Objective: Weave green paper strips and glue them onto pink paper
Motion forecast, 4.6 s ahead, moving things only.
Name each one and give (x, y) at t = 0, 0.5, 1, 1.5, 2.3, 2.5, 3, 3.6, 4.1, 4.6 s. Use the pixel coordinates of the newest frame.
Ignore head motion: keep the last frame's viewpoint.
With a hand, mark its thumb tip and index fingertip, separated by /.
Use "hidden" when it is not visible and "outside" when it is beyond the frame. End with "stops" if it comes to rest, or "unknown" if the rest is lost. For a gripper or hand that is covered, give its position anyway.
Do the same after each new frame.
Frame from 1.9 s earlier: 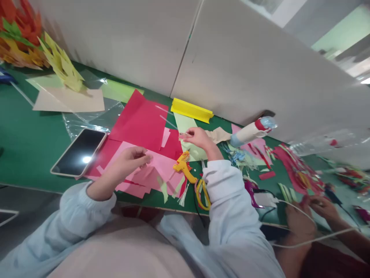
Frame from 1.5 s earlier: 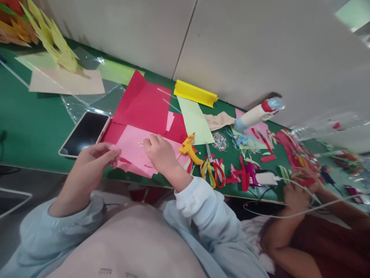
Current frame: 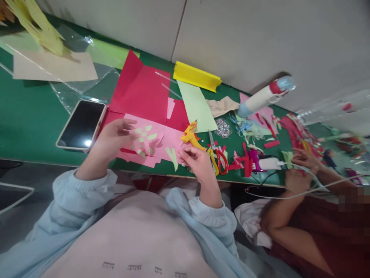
woven pink and green paper piece: (150, 137) (168, 146) (170, 153) stops
checkered pink and green paper weave: (139, 141) (140, 145) (141, 148) (139, 149) (139, 147) stops
narrow pink paper strip: (181, 152) (190, 155) (177, 150) (145, 148) (144, 147) (143, 148) (144, 146) (147, 147) (149, 148) (150, 148)
left hand: (139, 135)/(136, 124) (163, 147)/(161, 135) (126, 142)/(132, 136) (129, 161)/(137, 155) (136, 162)/(143, 154) (136, 161)/(143, 152) (138, 159)/(142, 151) (140, 159)/(145, 150) stops
right hand: (179, 152)/(180, 154) (190, 153)/(190, 154) (178, 154)/(176, 152) (149, 149)/(151, 155) (147, 147)/(155, 155) (143, 148)/(151, 155) (148, 148)/(156, 155) (149, 148)/(156, 155) (157, 149)/(162, 157) (158, 150)/(163, 158)

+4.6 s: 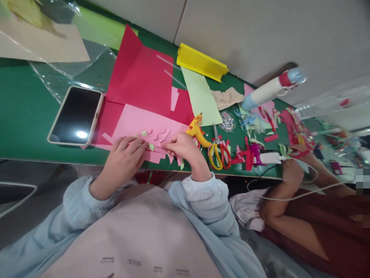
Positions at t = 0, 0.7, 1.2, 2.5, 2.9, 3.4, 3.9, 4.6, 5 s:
narrow pink paper strip: (154, 143) (162, 149) (163, 157) (164, 166) (164, 152) (151, 143) (157, 145) stops
left hand: (145, 154)/(149, 145) (159, 152)/(158, 152) (170, 164)/(166, 166) (175, 173)/(166, 150) (135, 155)/(138, 146) (139, 154)/(147, 144) (143, 154)/(148, 144) (142, 150)/(146, 139) (145, 140)/(145, 126)
right hand: (162, 145)/(168, 153) (166, 151)/(168, 153) (166, 164)/(168, 162) (170, 171)/(167, 168) (168, 152)/(166, 152) (159, 142)/(159, 143) (166, 141)/(167, 143) (172, 155)/(178, 143) (170, 153)/(177, 142)

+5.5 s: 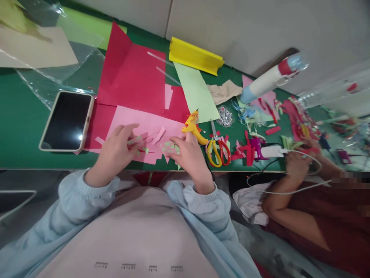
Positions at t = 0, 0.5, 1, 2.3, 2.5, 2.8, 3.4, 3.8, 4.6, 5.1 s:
yellow hot glue gun: (193, 126) (193, 126) hidden (191, 126) (191, 126) (191, 126) (202, 122) (209, 131) (202, 144) (210, 151)
woven pink and green paper piece: (170, 148) (170, 144) (166, 124) (158, 110) stops
checkered pink and green paper weave: (139, 143) (132, 145) (126, 147) (142, 145) (143, 148) (144, 149) (142, 146) stops
narrow pink paper strip: (154, 145) (154, 145) (154, 145) (154, 145) (154, 145) (154, 145) (154, 145) (154, 145) (170, 144) (163, 152)
left hand: (138, 143)/(138, 126) (133, 140)/(128, 127) (127, 143)/(123, 130) (147, 145)/(144, 133) (142, 146)/(141, 136) (141, 154)/(142, 148) (144, 150)/(143, 149) (146, 150)/(142, 148) (174, 151)/(174, 146) (160, 165)/(162, 157)
right hand: (166, 153)/(170, 140) (166, 150)/(170, 142) (169, 117)/(167, 116) (192, 134)/(197, 129) (192, 137)/(197, 131) (194, 135)/(198, 132) (204, 131)/(207, 127) (210, 140)/(213, 134) (203, 157)/(205, 148) (215, 159)/(206, 156)

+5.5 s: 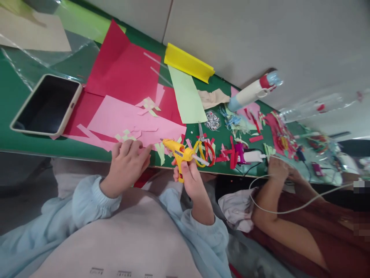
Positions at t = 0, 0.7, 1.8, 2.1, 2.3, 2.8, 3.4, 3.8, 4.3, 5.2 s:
yellow hot glue gun: (181, 154) (170, 154) (169, 155) (169, 154) (168, 155) (167, 155) (169, 155) (169, 155) (170, 154) (184, 137)
narrow pink paper strip: (151, 148) (152, 146) (152, 146) (152, 146) (152, 145) (152, 145) (153, 146) (153, 146) (154, 146) (163, 138)
left hand: (147, 157)/(151, 145) (147, 157)/(151, 145) (147, 157)/(151, 144) (147, 157)/(151, 144) (147, 157)/(151, 144) (147, 157)/(151, 144) (146, 158)/(151, 145) (146, 158)/(152, 147) (145, 158)/(151, 146) (153, 143)/(154, 144)
right hand: (183, 160)/(177, 162) (174, 162)/(169, 165) (171, 165)/(171, 167) (172, 165)/(171, 166) (171, 165)/(171, 166) (169, 166)/(171, 165) (172, 166)/(171, 165) (172, 166)/(172, 164) (174, 165)/(173, 162) (185, 145)/(187, 141)

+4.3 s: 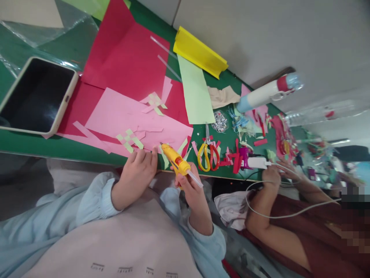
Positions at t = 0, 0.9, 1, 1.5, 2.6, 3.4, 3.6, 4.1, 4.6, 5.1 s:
yellow hot glue gun: (176, 161) (191, 141) (191, 141) (201, 150) stops
narrow pink paper strip: (158, 149) (168, 141) (169, 142) (178, 149) (173, 164) (173, 160) (175, 161) (175, 163) (166, 143) (163, 142)
left hand: (149, 162)/(155, 148) (158, 145)/(158, 145) (158, 145)/(157, 147) (164, 155)/(167, 154) (172, 164)/(169, 166) (173, 158)/(168, 162) (174, 161)/(169, 162) (176, 164)/(169, 166) (157, 160)/(159, 154) (157, 161)/(159, 150)
right hand: (180, 172)/(179, 168) (191, 148)/(194, 143) (191, 148)/(194, 144) (187, 148)/(183, 151) (173, 163)/(173, 163) (169, 176)/(167, 176) (176, 165)/(174, 161) (175, 163)/(174, 163) (175, 140)/(173, 143) (194, 144)/(192, 141)

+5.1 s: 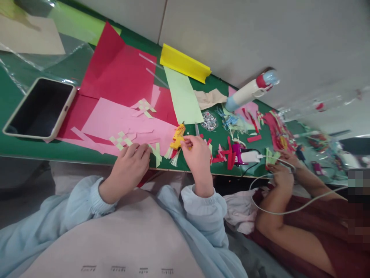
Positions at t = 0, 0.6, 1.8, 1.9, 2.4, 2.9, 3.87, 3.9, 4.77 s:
yellow hot glue gun: (178, 138) (179, 139) (152, 145) (151, 144) (150, 144) (147, 143) (148, 142) (149, 142) (146, 139)
left hand: (148, 159)/(150, 149) (148, 159)/(150, 148) (143, 162)/(146, 163) stops
right hand: (182, 142)/(181, 139) (182, 148)/(185, 141) (167, 163)/(162, 168) (167, 163)/(162, 165) (167, 163)/(163, 163) (167, 162)/(163, 163) (168, 159)/(166, 163) (168, 158)/(166, 163) (168, 159)/(163, 160)

